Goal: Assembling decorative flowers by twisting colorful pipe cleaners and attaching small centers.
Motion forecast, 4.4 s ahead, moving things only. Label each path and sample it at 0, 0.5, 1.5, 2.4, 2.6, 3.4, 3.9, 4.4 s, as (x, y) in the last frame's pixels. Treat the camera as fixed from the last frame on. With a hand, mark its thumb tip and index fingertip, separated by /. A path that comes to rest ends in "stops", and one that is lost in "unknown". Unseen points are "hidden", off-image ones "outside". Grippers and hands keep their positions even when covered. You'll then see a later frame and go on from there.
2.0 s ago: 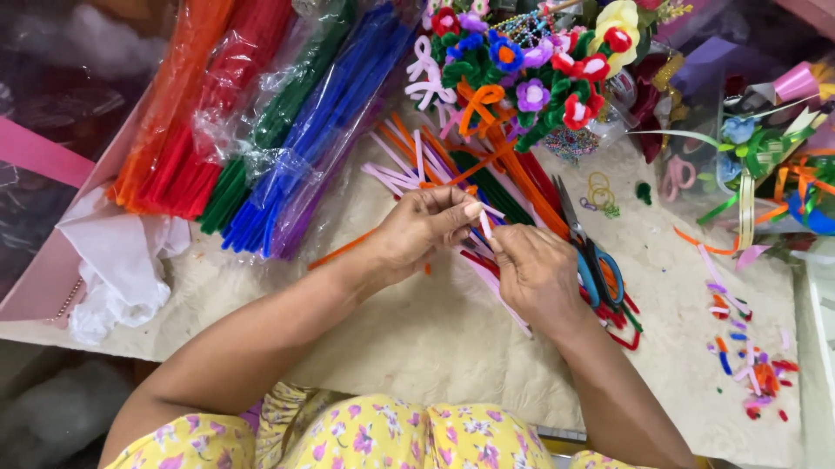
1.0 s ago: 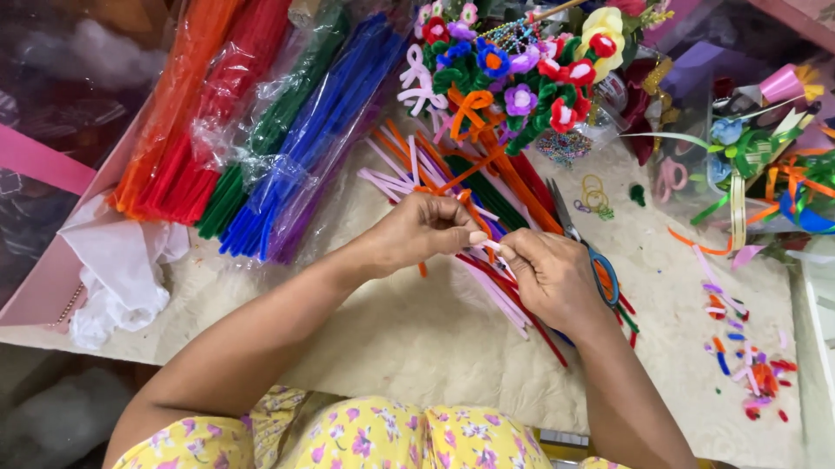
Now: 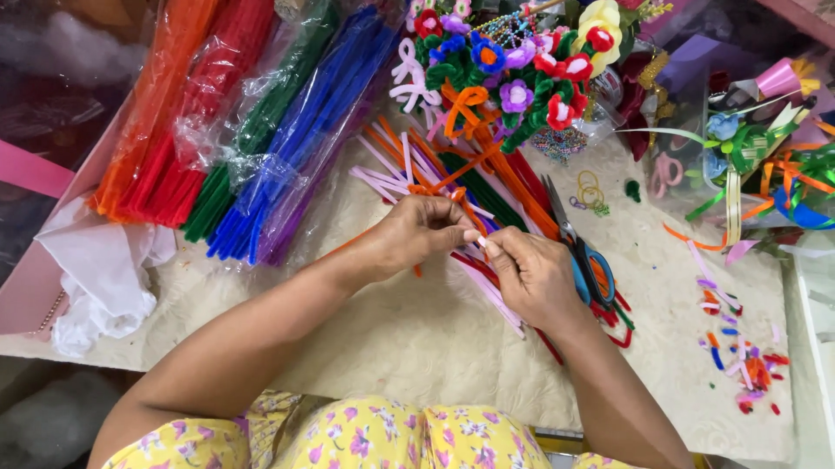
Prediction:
short light pink pipe cleaner (flower center): (480, 241) (478, 237) (481, 229) (490, 231) (490, 225) (496, 215) (573, 166) (570, 168)
orange pipe cleaner flower petals: (420, 190) (420, 190) (420, 190) (420, 190) (420, 190) (442, 224) (538, 189) (537, 184)
left hand: (475, 241)/(477, 241) (480, 230)/(478, 232) (481, 228)/(486, 222) (482, 239)/(491, 234) (483, 235)/(490, 228) (441, 228)/(446, 218) (536, 206)/(541, 172) (540, 189)/(540, 176)
right hand: (490, 241)/(484, 257) (487, 236)/(480, 254) (485, 235)/(481, 249) (484, 239)/(471, 258) (483, 232)/(468, 254) (504, 223)/(488, 225) (565, 181)/(551, 181) (553, 178)/(555, 192)

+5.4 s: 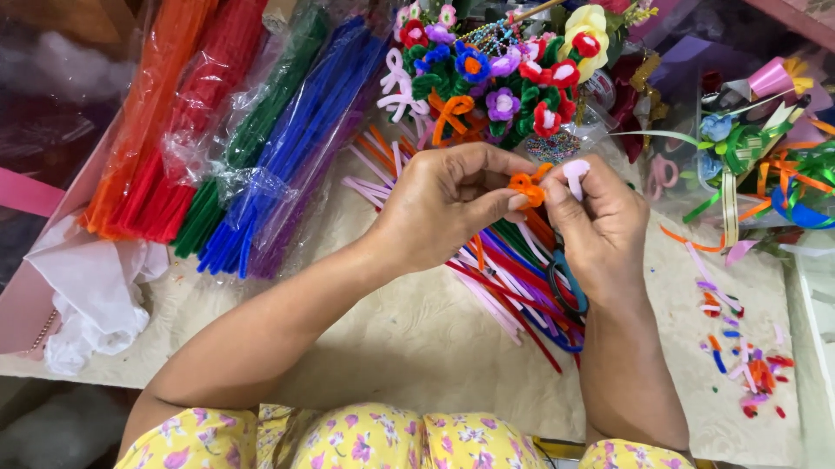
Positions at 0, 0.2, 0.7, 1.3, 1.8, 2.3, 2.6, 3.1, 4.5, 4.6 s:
short light pink pipe cleaner (flower center): (575, 171) (563, 181) (569, 173) (562, 179) (543, 187) (556, 198) (535, 210) (586, 195) (557, 183) (561, 178)
orange pipe cleaner flower petals: (527, 189) (528, 192) (528, 200) (531, 178) (523, 199) (525, 203) (512, 208) (532, 190) (535, 217) (536, 218)
left hand: (525, 198)/(535, 172) (525, 207)/(532, 177) (525, 209)/(541, 174) (520, 182)/(517, 176) (524, 200)/(523, 191) (528, 209)/(522, 206) (514, 192)/(517, 194) (534, 198)/(543, 175) (513, 208)/(530, 204) (519, 207)/(530, 203)
right hand: (552, 180)/(543, 191) (551, 191)/(546, 194) (553, 188)/(543, 206) (537, 191)/(539, 193) (539, 209)/(535, 215) (538, 203)/(542, 203) (526, 207)/(526, 208) (552, 197)/(553, 192) (550, 204)/(552, 213) (550, 201)/(550, 208)

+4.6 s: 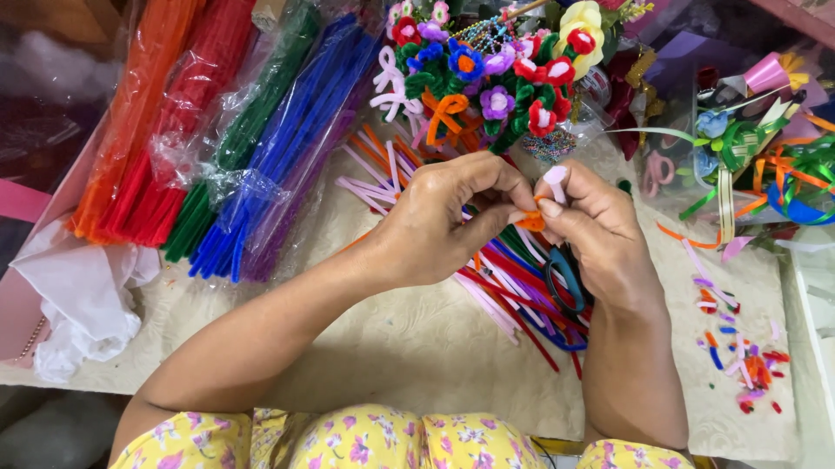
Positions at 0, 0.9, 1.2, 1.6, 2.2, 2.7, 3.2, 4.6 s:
short light pink pipe cleaner (flower center): (556, 177) (566, 164) (552, 180) (549, 180) (533, 219) (518, 216) (517, 204) (512, 202)
orange pipe cleaner flower petals: (531, 219) (525, 188) (522, 194) (520, 189) (519, 219) (516, 215) (522, 199) (522, 198)
left hand: (513, 208)/(525, 204) (522, 197)/(519, 183) (522, 200)/(525, 188) (525, 199)/(526, 189) (514, 213)/(525, 216) (513, 204)/(524, 201) (517, 204)/(527, 190) (502, 205)/(522, 191)
right hand: (545, 201)/(545, 208) (544, 184)/(543, 189) (540, 190)/(543, 193) (536, 190)/(539, 198) (551, 210)/(546, 215) (529, 208)/(532, 214) (541, 202)/(540, 210) (531, 203)/(531, 209)

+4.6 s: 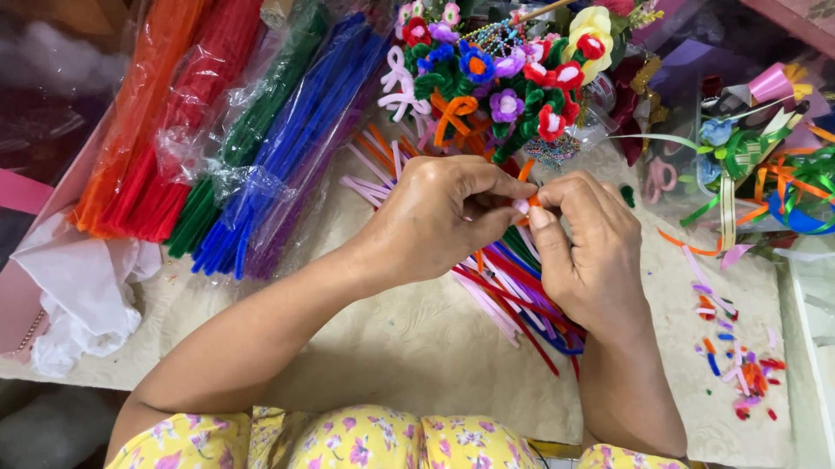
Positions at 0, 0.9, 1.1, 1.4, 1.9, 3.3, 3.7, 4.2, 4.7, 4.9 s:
short light pink pipe cleaner (flower center): (521, 206) (520, 199) (521, 203) (533, 210) (528, 207) (540, 214) (530, 204) (525, 210) stops
orange pipe cleaner flower petals: (531, 202) (527, 190) (527, 196) (525, 200) (519, 200) (545, 215) (537, 205) (531, 210) stops
left hand: (510, 208)/(530, 195) (520, 196)/(533, 184) (520, 200)/(534, 187) (526, 207)/(530, 201) (519, 201)/(519, 198) (532, 212)/(550, 207) (521, 197)/(535, 192) (520, 211)/(532, 202) stops
right hand: (540, 207)/(539, 213) (533, 215)/(536, 195) (544, 211)/(538, 204) (550, 204)/(549, 207) (540, 200)/(547, 213) (548, 202)/(541, 202) (545, 203)/(522, 202) (544, 208)/(522, 214) (533, 215)/(517, 225) (544, 214)/(517, 223)

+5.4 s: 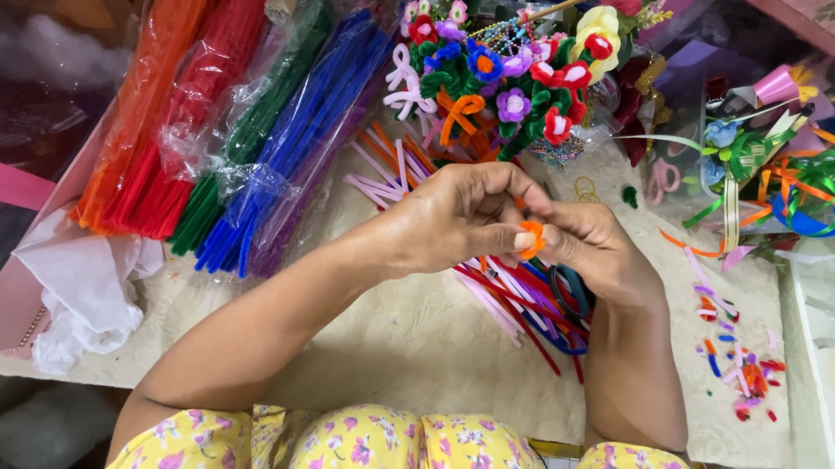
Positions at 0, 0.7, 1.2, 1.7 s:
short light pink pipe cleaner (flower center): (530, 206) (536, 202) (536, 197) (505, 214)
orange pipe cleaner flower petals: (531, 238) (539, 202) (539, 199) (506, 216)
left hand: (528, 236)/(548, 214) (529, 206)/(550, 194) (537, 219)/(549, 184) (506, 237)/(516, 210)
right hand: (545, 233)/(525, 248) (541, 218)/(519, 211) (536, 218)/(528, 206) (503, 231)/(491, 235)

